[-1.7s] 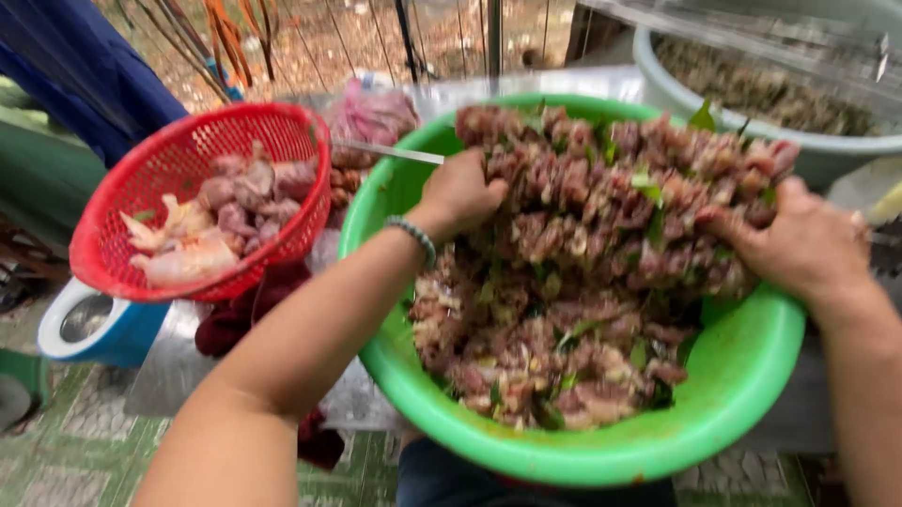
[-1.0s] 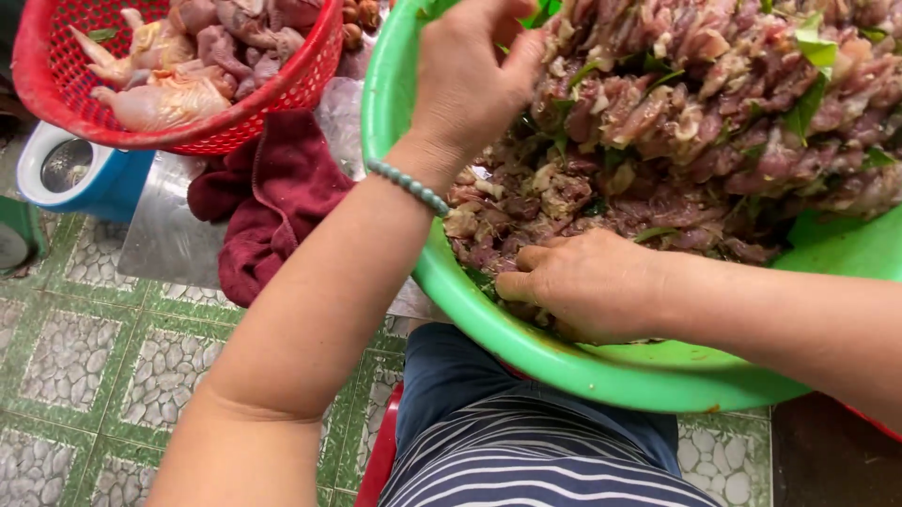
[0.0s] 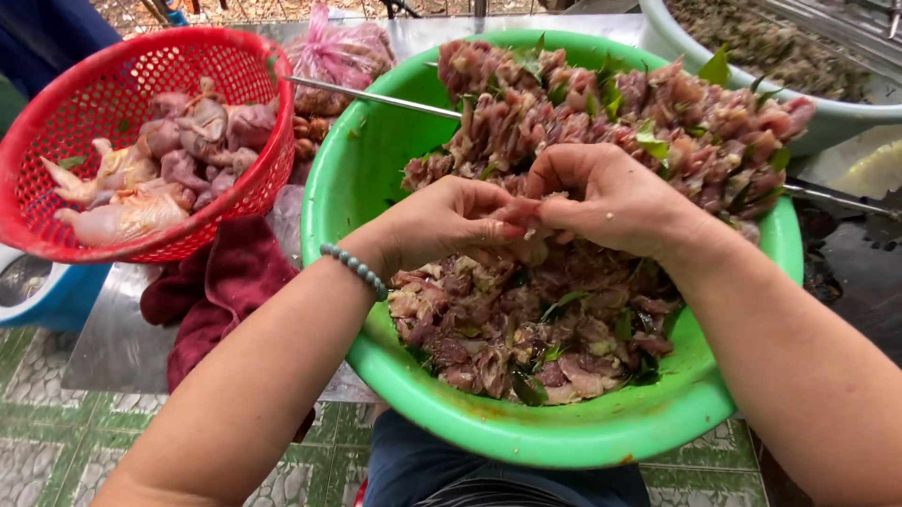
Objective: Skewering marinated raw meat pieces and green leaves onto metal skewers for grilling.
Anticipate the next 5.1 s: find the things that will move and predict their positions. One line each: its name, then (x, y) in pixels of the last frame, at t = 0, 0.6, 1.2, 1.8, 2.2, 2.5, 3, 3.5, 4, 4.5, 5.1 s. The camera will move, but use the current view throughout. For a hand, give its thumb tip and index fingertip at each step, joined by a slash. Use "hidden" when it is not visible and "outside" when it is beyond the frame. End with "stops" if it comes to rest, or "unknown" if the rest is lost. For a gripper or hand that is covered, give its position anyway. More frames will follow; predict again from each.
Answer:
marinated meat pieces: (524, 225) (511, 218) (498, 171) (486, 183) (506, 216) (510, 220) (488, 170) (435, 140) (400, 116) (460, 160) (467, 152)
left hand: (517, 231)/(532, 223) (505, 201)/(517, 198) (494, 168)/(504, 169) (486, 192)/(488, 178) (492, 214)/(516, 205) (500, 187)/(519, 196) (482, 162)/(479, 162) (429, 128)/(423, 117) (400, 113)/(389, 106) (460, 165)/(470, 147) (467, 167)/(461, 148)
right hand: (534, 210)/(531, 206) (528, 221)/(508, 190) (504, 214)/(500, 139) (464, 300)/(456, 291) (524, 202)/(515, 197) (526, 189)/(521, 177) (554, 213)/(548, 202) (519, 383)/(508, 371) (484, 335)/(463, 334) (492, 171)/(487, 160) (621, 350)/(617, 344)

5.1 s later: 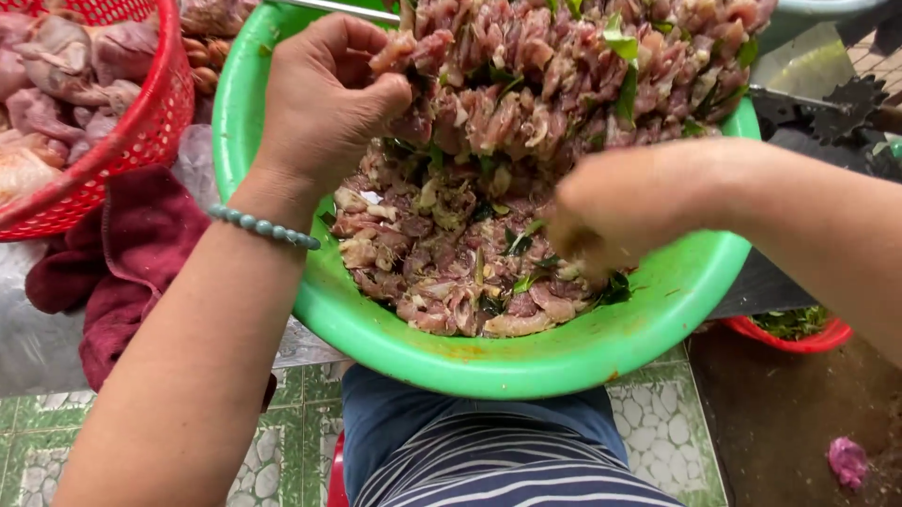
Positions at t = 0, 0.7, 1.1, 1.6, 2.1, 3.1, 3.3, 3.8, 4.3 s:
metal skewer loaded with meat: (564, 63) (564, 63) (564, 63) (564, 63) (569, 64) (562, 81) (563, 83) (559, 78) (554, 56)
marinated meat pieces: (400, 63) (464, 160) (449, 153) (448, 142) (350, 6) outside outside outside (382, 29)
dark green leaf: hidden (517, 195) (479, 167) (471, 157) outside outside (182, 7) outside hidden
left hand: (402, 85)/(392, 58) (463, 154)/(458, 144) (466, 164)/(463, 147) (458, 153)/(459, 135) outside (157, 7)/outside (168, 6)/outside (263, 0)/outside (385, 42)/(376, 27)
right hand: (592, 277)/(586, 271) (551, 171)/(528, 169) (486, 133)/(475, 134) (479, 119)/(466, 118) (787, 41)/(760, 51) (697, 106)/(719, 64) (696, 106)/(711, 68) (690, 112)/(695, 110) (688, 95)/(701, 94)

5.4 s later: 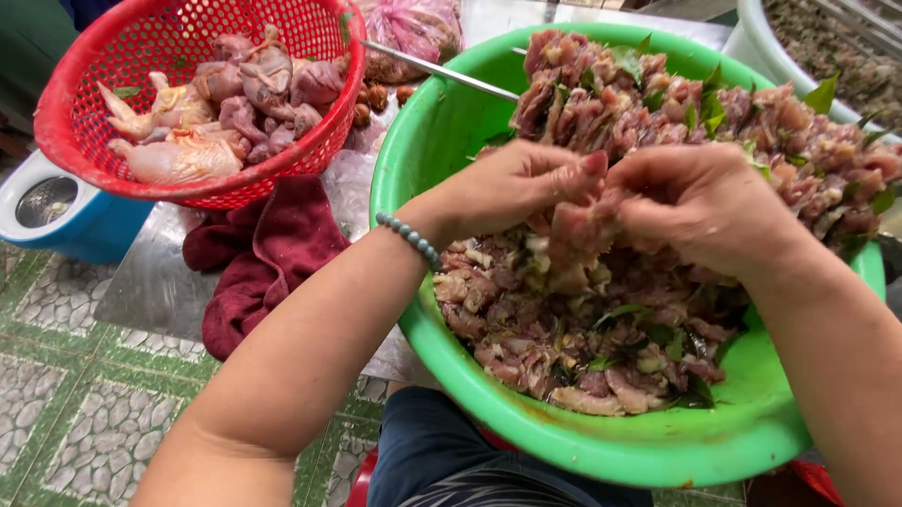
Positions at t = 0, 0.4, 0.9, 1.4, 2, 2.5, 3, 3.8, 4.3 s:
marinated meat strip: (578, 232) (623, 198) (600, 195) (599, 188) (586, 195) (572, 124) (599, 157) (598, 165) (579, 154)
left hand: (589, 180)/(590, 206) (596, 197)/(607, 185) (596, 188)/(617, 171) (601, 186)/(607, 172) (589, 174)/(584, 163) (553, 101)/(573, 71) (565, 146)/(578, 117) (586, 167)/(604, 137) (559, 142)/(564, 130)
right hand: (619, 216)/(605, 197) (657, 168)/(644, 150) (646, 134)/(638, 129) (650, 132)/(639, 127) (612, 175)/(601, 156) (593, 183)/(578, 148) (641, 131)/(631, 114) (619, 156)/(614, 128) (619, 167)/(617, 110)

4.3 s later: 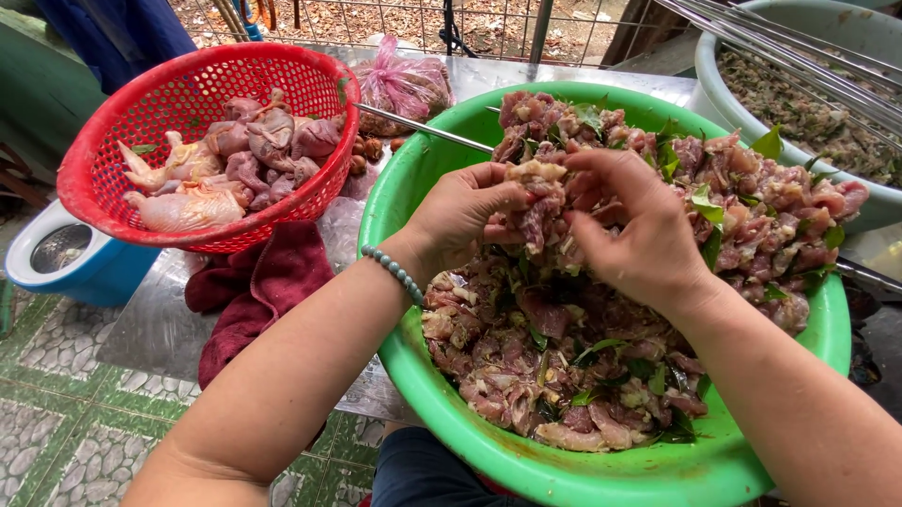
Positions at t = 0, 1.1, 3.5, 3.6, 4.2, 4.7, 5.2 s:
metal skewer loaded with meat: (676, 197) (676, 197) (637, 217) (639, 216) (642, 217) (633, 212) (633, 212)
marinated meat strip: (540, 204) (541, 203) (394, 126) (404, 125) (466, 157) stops
marinated meat pieces with leaf: hidden hidden hidden hidden hidden (523, 313) (563, 275)
left hand: (524, 194)/(529, 183) (539, 219)/(540, 196) (392, 118)/(395, 117) (410, 117)/(411, 116) (475, 166)/(464, 149) (524, 208)/(518, 203) (552, 284)/(569, 267)
right hand: (573, 216)/(566, 168) (556, 226)/(549, 208) (761, 258)/(750, 257) (752, 259)/(741, 259) (749, 258)/(773, 242) (528, 341)/(541, 317) (573, 279)/(561, 259)

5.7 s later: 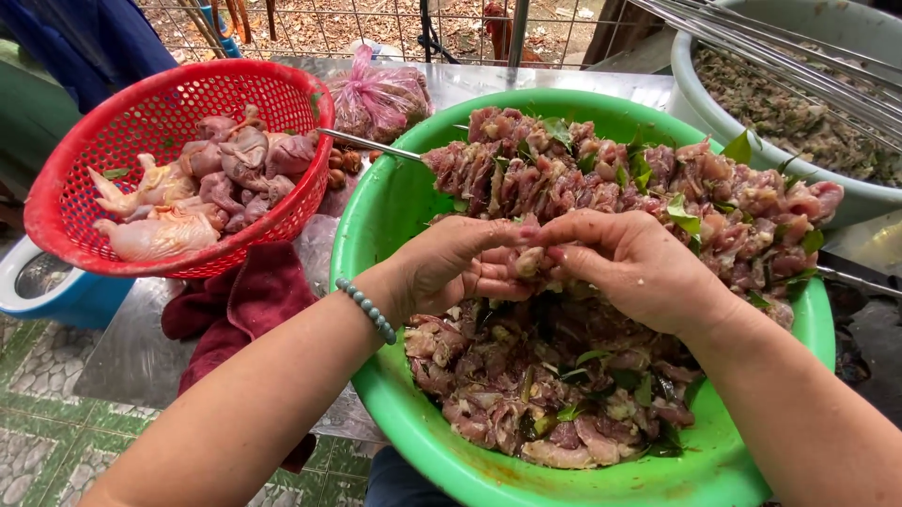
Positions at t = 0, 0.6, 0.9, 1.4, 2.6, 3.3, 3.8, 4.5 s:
marinated meat pieces with leaf: (527, 253) (494, 217) (491, 215) (525, 248) (490, 213) (533, 239) (526, 226) (523, 223)
left hand: (521, 239)/(534, 248) (492, 220)/(498, 211) (493, 216)/(495, 207) (519, 243)/(532, 231) (494, 216)/(485, 200) (509, 234)/(516, 213) stops
right hand: (559, 253)/(536, 247) (505, 390)/(472, 365) (493, 418)/(463, 397) (539, 244)/(536, 230) (482, 368)/(460, 338) (557, 241)/(543, 212) (542, 228)/(541, 220) (543, 233)/(537, 221)

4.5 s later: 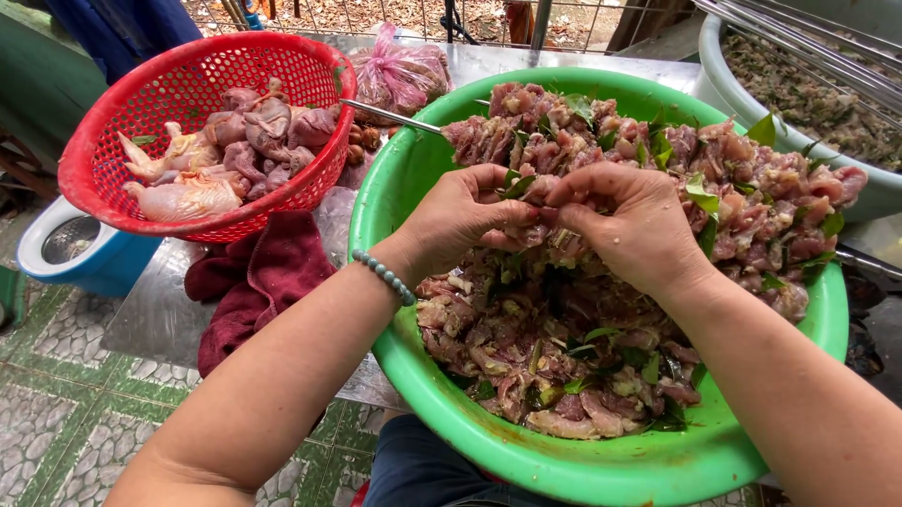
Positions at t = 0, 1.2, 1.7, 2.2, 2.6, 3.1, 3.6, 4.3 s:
metal skewer loaded with meat: (655, 176) hidden hidden (644, 211) (656, 216) (636, 204) (620, 197) (623, 205)
marinated meat pieces with leaf: (538, 204) (325, 110) (338, 115) (384, 122) (456, 153) (451, 159) (446, 148) (450, 146)
left hand: (525, 209)/(532, 190) (340, 111)/(331, 98) (356, 126)/(346, 107) (401, 128)/(391, 114) (475, 160)/(461, 152) (464, 190)/(438, 147) (458, 177)/(434, 140) (459, 170)/(432, 125)

